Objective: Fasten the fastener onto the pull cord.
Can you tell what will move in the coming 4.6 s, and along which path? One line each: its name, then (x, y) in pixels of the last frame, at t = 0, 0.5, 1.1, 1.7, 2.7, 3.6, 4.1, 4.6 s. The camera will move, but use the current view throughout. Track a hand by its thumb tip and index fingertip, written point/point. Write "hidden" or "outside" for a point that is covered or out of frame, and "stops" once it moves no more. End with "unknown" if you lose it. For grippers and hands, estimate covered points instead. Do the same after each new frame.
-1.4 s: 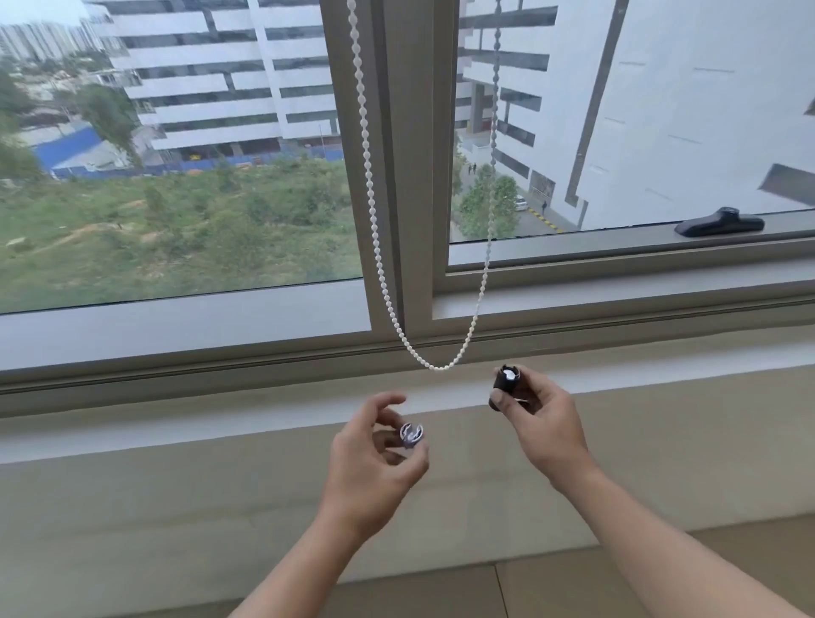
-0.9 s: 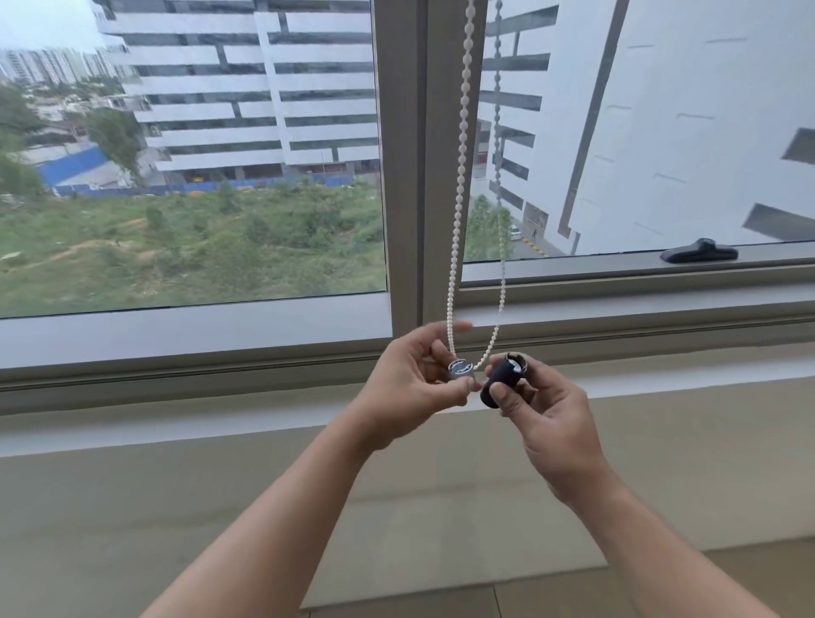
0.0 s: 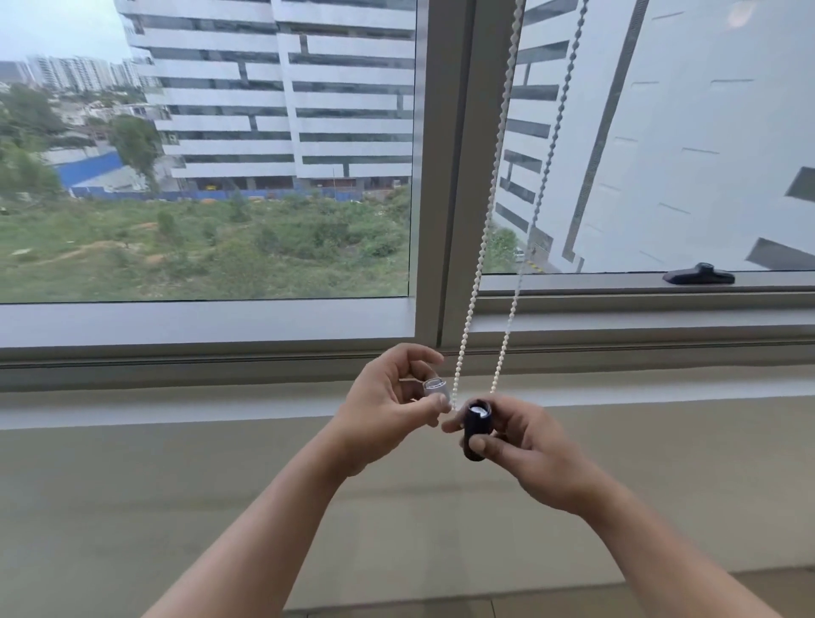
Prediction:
black cylindrical fastener body: (478, 428) (471, 443) (484, 446) (492, 434) (523, 406) (518, 395) (519, 395) (523, 403)
small silver fastener cap: (437, 390) (422, 441) (449, 458) (456, 453) (462, 409) (462, 404) (465, 408) (469, 413)
white beaded pull cord: (485, 236) (449, 259) (496, 284) (464, 273) (421, 253) (344, 250) (389, 255) (361, 260)
left hand: (444, 398)/(443, 366) (433, 453)/(437, 419) (462, 473)/(464, 417) (467, 463)/(462, 444) (470, 420)/(472, 396) (473, 417)/(444, 402) (471, 418)/(452, 403) (477, 425)/(456, 408)
right hand: (468, 438)/(455, 419) (470, 445)/(453, 418) (466, 457)/(473, 426) (472, 448)/(480, 416) (512, 414)/(503, 393) (513, 417)/(515, 373) (510, 405)/(512, 373) (508, 423)/(508, 391)

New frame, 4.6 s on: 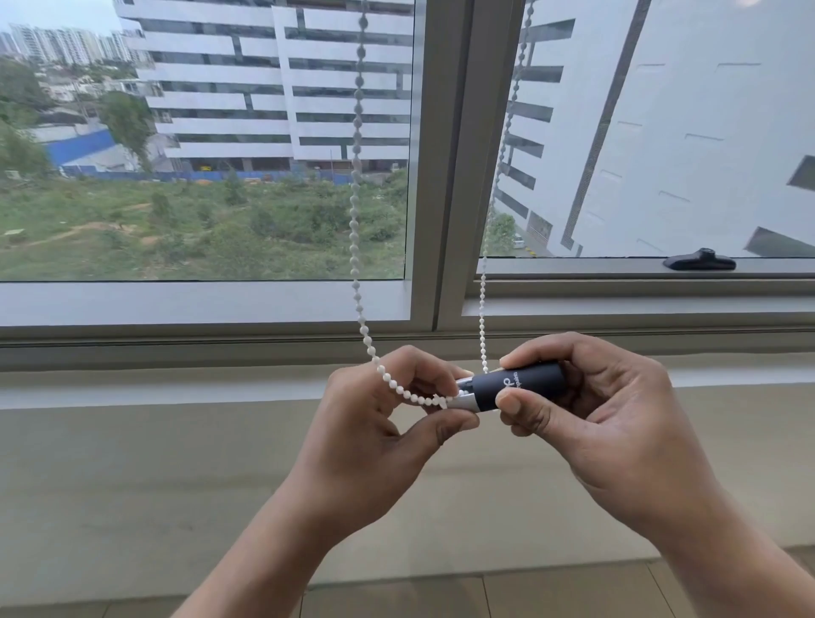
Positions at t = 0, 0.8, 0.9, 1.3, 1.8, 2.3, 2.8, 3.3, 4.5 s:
black cylindrical fastener body: (520, 385) (526, 388) (526, 389) (525, 398) (504, 406) (462, 425) (448, 413) (453, 371) (466, 369)
small silver fastener cap: (463, 395) (463, 379) (461, 380) (458, 383) (455, 385) (443, 403) (453, 388) (458, 349) (468, 350)
white beaded pull cord: (354, 236) (373, 215) (380, 212) (410, 212) (393, 222) (459, 232) (491, 231) (482, 207) (500, 207)
left hand: (471, 407)/(450, 390) (480, 393)/(496, 375) (475, 391)/(491, 394) (472, 403)/(482, 387) (463, 404)/(471, 385) (454, 413)/(452, 387) (454, 405)/(458, 397) (457, 362)/(464, 361) (461, 369)/(440, 342)
right hand: (504, 405)/(505, 372) (507, 410)/(519, 372) (503, 413)/(516, 374) (507, 430)/(516, 390) (477, 424)/(494, 391) (443, 438)/(442, 413) (448, 409)/(443, 397) (455, 368)/(447, 361) (450, 376)/(463, 352)

